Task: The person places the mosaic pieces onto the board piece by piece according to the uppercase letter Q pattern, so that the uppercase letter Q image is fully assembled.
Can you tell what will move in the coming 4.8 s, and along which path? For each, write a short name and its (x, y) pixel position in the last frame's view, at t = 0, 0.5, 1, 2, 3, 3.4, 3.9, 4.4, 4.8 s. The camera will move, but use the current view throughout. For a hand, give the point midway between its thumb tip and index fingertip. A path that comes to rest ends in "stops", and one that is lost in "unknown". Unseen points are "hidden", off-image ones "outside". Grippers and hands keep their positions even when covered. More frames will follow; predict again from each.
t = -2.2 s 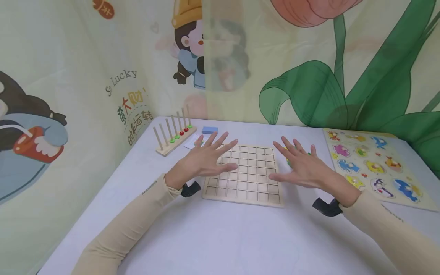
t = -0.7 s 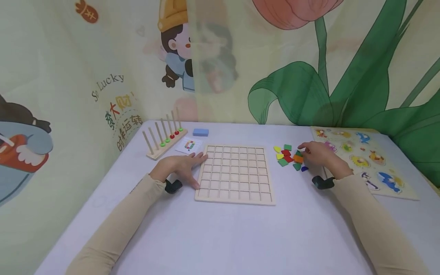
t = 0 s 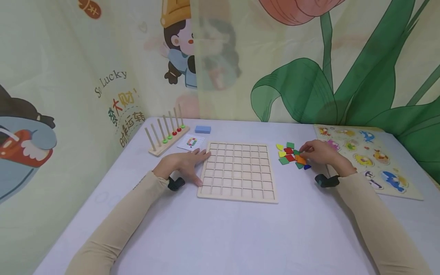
wooden grid board: (238, 171) (246, 175) stops
green quarter-circle tile: (297, 153) (297, 152) (297, 153) (255, 156) stops
right hand: (300, 154) (295, 154) (296, 155) (254, 155) (252, 156) (254, 155) (256, 155) (271, 146) (291, 152)

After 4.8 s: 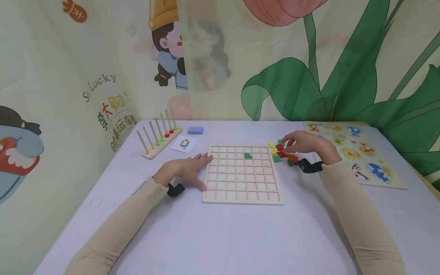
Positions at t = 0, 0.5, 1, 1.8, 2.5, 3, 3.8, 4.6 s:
orange square tile: (292, 157) (293, 158) (290, 154) (260, 158) (249, 162) stops
right hand: (282, 149) (293, 160) (289, 156) (258, 159) (251, 165) (251, 166) (255, 163) (285, 157)

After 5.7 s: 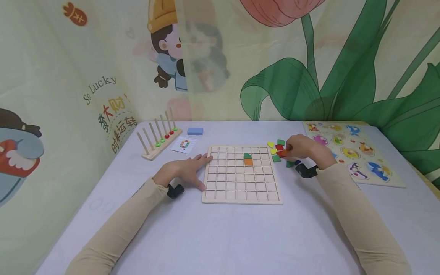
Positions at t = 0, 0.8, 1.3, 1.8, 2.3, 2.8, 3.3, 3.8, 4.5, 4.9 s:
orange square tile: (287, 154) (256, 164) (249, 167) stops
right hand: (285, 156) (258, 167) (250, 172) (251, 172) (251, 174) (251, 173) (260, 157) (279, 154) (274, 151) (274, 154)

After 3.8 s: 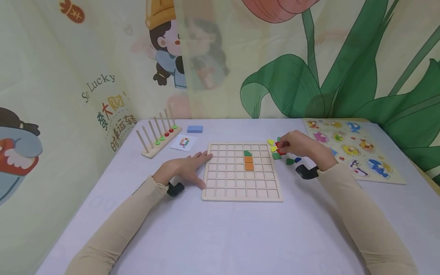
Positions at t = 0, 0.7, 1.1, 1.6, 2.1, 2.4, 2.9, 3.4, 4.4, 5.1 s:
yellow quarter-circle tile: (274, 148) (274, 148) (274, 152) (275, 152) (271, 151) (265, 153) (257, 168) (249, 174) stops
right hand: (279, 151) (274, 149) (275, 152) (275, 153) (270, 152) (265, 154) (256, 169) (249, 174) (249, 172) (271, 156)

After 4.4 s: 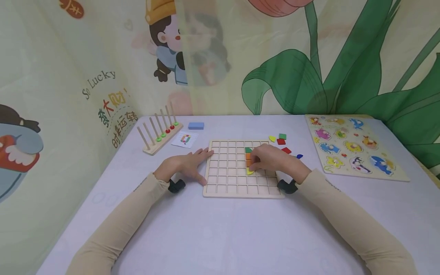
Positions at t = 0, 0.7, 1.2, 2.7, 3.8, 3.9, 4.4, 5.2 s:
green square tile: (279, 157) (279, 157) (279, 157) (264, 152) (241, 170) stops
right hand: (250, 169) (273, 153) (282, 156) (263, 155) (239, 174) (239, 174) (243, 173) (271, 145)

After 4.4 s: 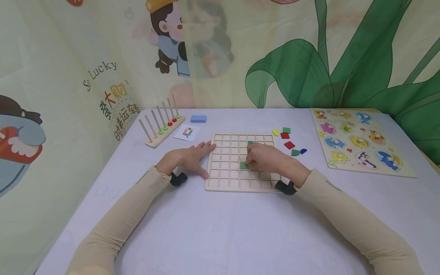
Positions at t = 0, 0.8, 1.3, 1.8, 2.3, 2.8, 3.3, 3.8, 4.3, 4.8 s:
green square tile: (286, 130) (287, 131) (287, 131) (291, 135) (291, 137) (292, 136) (271, 132) (246, 138) (243, 142) (243, 143)
right hand: (246, 168) (275, 140) (285, 134) (288, 137) (291, 138) (291, 137) (268, 135) (243, 141) (240, 144) (241, 145)

